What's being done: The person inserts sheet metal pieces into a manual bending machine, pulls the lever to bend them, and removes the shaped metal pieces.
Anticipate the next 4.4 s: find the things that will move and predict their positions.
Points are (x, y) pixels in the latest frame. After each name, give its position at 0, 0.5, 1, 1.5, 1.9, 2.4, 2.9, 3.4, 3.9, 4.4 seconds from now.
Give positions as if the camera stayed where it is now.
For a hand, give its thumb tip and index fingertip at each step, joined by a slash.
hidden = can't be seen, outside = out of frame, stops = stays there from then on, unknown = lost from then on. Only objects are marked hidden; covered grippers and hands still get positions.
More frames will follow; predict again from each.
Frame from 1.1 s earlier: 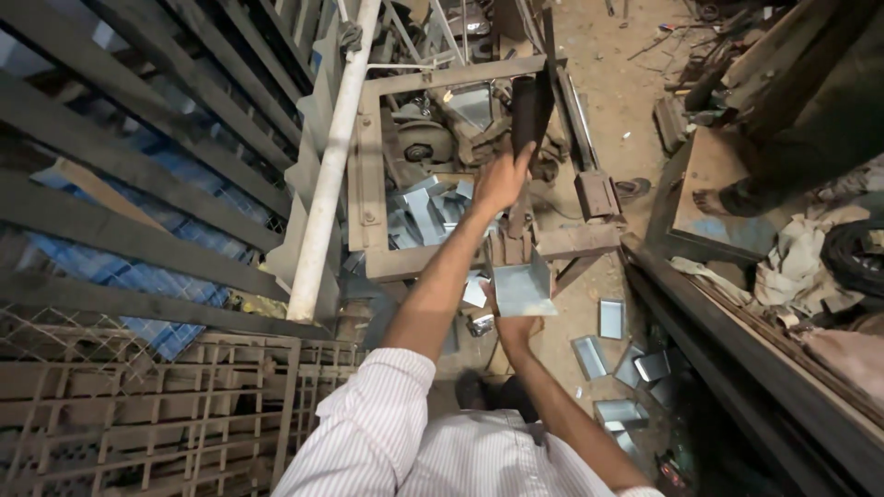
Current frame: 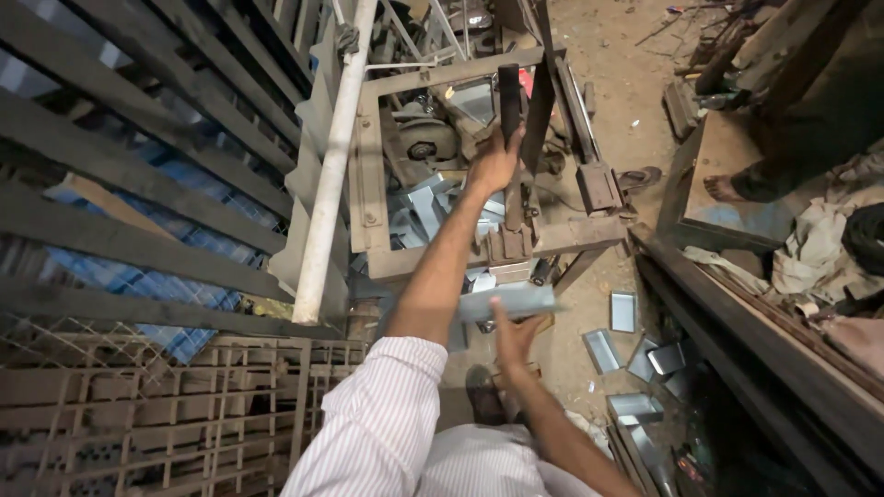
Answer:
bent sheet metal piece: (508, 301) (555, 330) (532, 308) (512, 308) (514, 309) (514, 309) (512, 305) (482, 339) stops
dark pipe lever of the bending machine: (511, 145) (513, 140) (512, 143) (515, 143) (516, 145) (516, 147) (530, 198) (532, 208) (530, 305) (529, 306)
left hand: (519, 139)/(504, 120) (521, 127)/(509, 129) (522, 123)/(512, 129) (523, 130)/(512, 135) (524, 130)/(508, 130) (524, 134)/(505, 127) (541, 202)/(523, 184) (540, 217)/(520, 187) (529, 315)/(534, 281) (530, 323)/(532, 293)
right hand: (494, 303)/(529, 299) (564, 322)/(583, 315) (565, 310)/(561, 295) (535, 301)/(537, 285) (537, 297)/(538, 282) (536, 296)/(536, 286) (531, 294)/(540, 291) (565, 126)/(515, 156) (570, 327)/(545, 347) (595, 317)/(582, 296)

